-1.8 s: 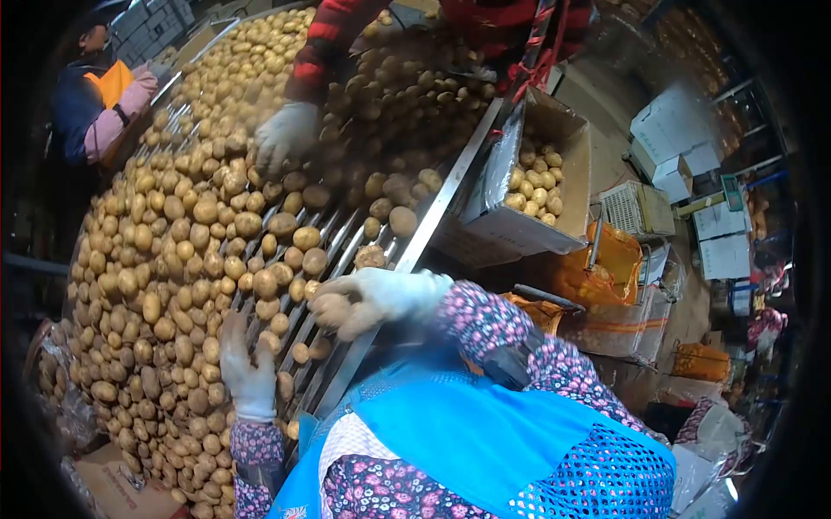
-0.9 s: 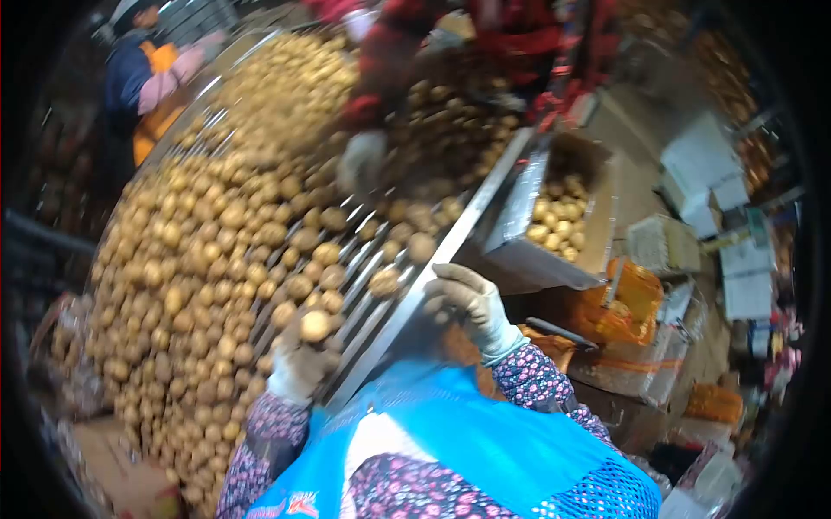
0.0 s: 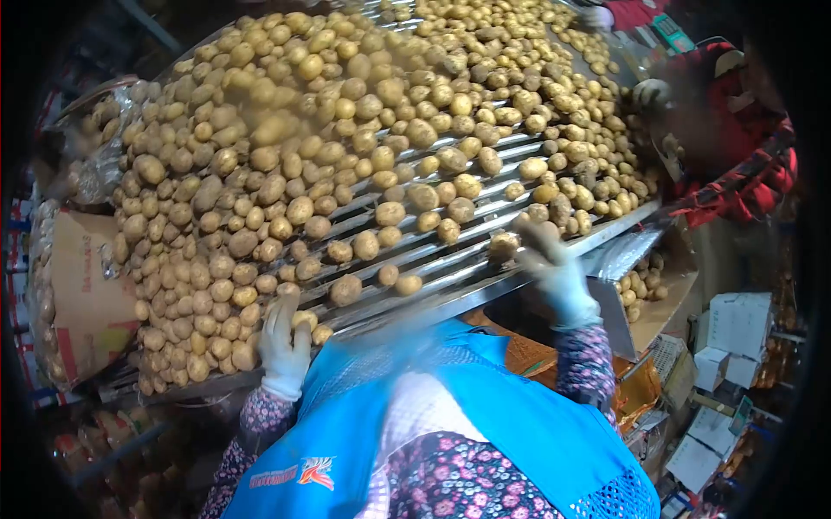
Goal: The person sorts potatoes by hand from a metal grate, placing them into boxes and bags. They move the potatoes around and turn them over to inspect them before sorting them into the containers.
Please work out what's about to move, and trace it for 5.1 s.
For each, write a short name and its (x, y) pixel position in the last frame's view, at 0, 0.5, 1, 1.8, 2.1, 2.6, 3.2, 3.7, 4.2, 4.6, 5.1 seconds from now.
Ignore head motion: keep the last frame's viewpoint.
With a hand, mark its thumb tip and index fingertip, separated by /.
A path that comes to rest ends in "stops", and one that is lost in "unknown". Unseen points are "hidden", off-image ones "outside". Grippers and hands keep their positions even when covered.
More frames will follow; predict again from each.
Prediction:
left hand: (301, 322)/(293, 297) (309, 325)/(286, 290) (302, 261)/(292, 241) (452, 227)/(444, 166) (297, 290)/(280, 258) (61, 324)/(37, 330) (59, 317)/(41, 320) (138, 266)/(113, 246) (190, 126)/(174, 117) (201, 167)/(179, 145) (182, 124)/(169, 106)
right hand: (531, 253)/(533, 224) (478, 232)/(477, 206) (372, 287)/(348, 252) (487, 195)/(474, 167) (512, 163)/(506, 123) (385, 287)/(380, 272) (345, 291)/(340, 272) (378, 286)/(372, 276) (369, 299)/(362, 285) (316, 182)/(294, 149) (218, 115)/(215, 78)

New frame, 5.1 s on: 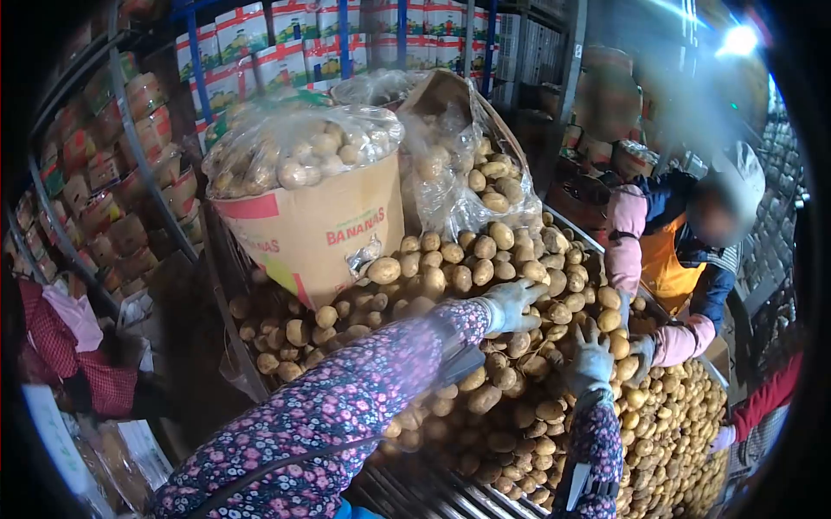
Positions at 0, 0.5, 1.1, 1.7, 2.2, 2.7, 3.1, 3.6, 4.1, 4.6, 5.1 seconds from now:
left hand: (538, 324)/(545, 287) (536, 355)/(543, 333) (530, 388)/(546, 345) (535, 472)/(560, 427) (430, 506)/(463, 496) (495, 477)/(510, 456) (530, 500)/(561, 460) outside outside outside outside
right hand: (552, 353)/(579, 323) (549, 352)/(563, 337) (532, 383)/(542, 370) (546, 474)/(555, 465) outside outside outside outside outside outside outside

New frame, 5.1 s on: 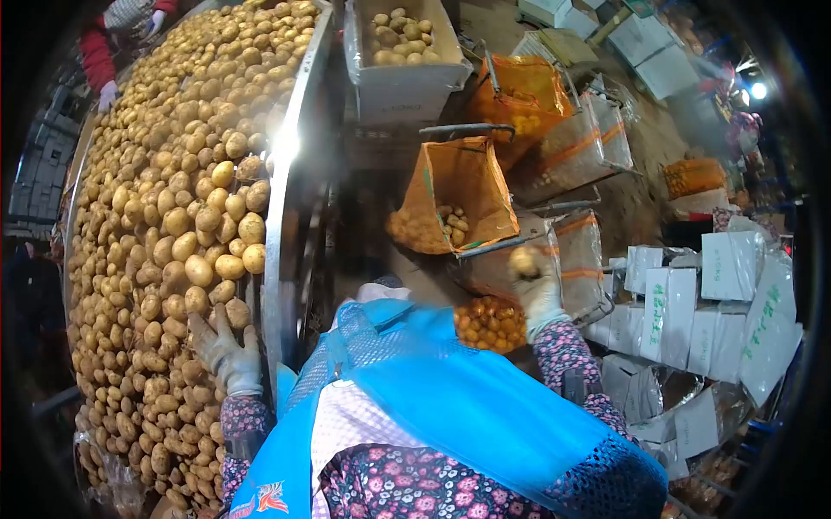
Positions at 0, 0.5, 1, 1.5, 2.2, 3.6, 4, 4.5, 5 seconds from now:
handful of large yellow potatoes: hidden hidden hidden (191, 197) (166, 185) (277, 168) (266, 212) (278, 238) (228, 284)
left hand: (249, 331)/(216, 305) (243, 346)/(224, 329) (195, 302)/(184, 286) (159, 346)/(142, 324) (186, 284)/(173, 267) (201, 267)/(188, 249) (199, 232)/(193, 208) (255, 250)/(255, 236) (222, 293)/(204, 277)
right hand: (537, 256)/(530, 251) (580, 220)/(571, 216) (212, 274)/(198, 276) (177, 175)/(178, 188) (160, 178)/(161, 177) (285, 134)/(255, 140) (275, 178)/(244, 193) (275, 198)/(252, 224) (212, 253)/(215, 275)

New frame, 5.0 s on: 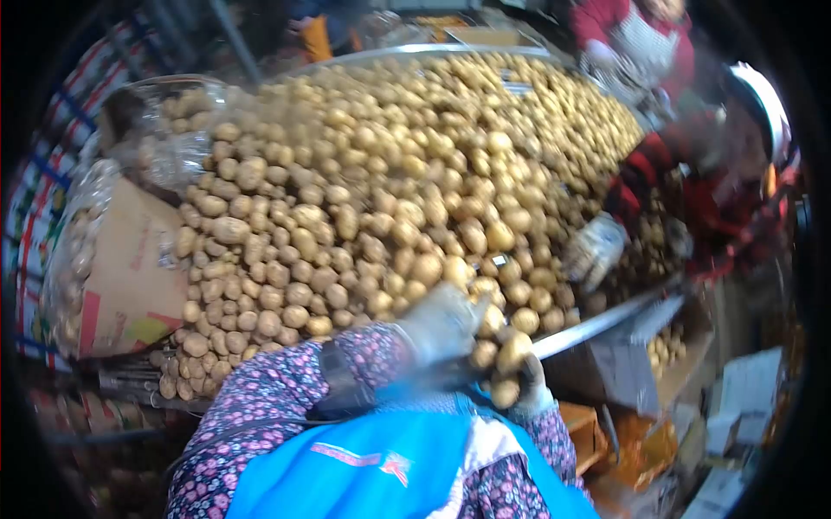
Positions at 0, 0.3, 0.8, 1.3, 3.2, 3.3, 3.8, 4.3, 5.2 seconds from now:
handful of large yellow potatoes: (503, 363) (509, 363) (554, 354) (544, 357) hidden hidden hidden hidden hidden
left hand: (470, 331)/(478, 304) (465, 333)/(483, 302) (476, 283)/(489, 260) (542, 369)/(571, 327) unknown
right hand: (536, 357)/(494, 332) (545, 360)/(499, 325) (598, 365)/(556, 323) (554, 347)/(522, 329) unknown

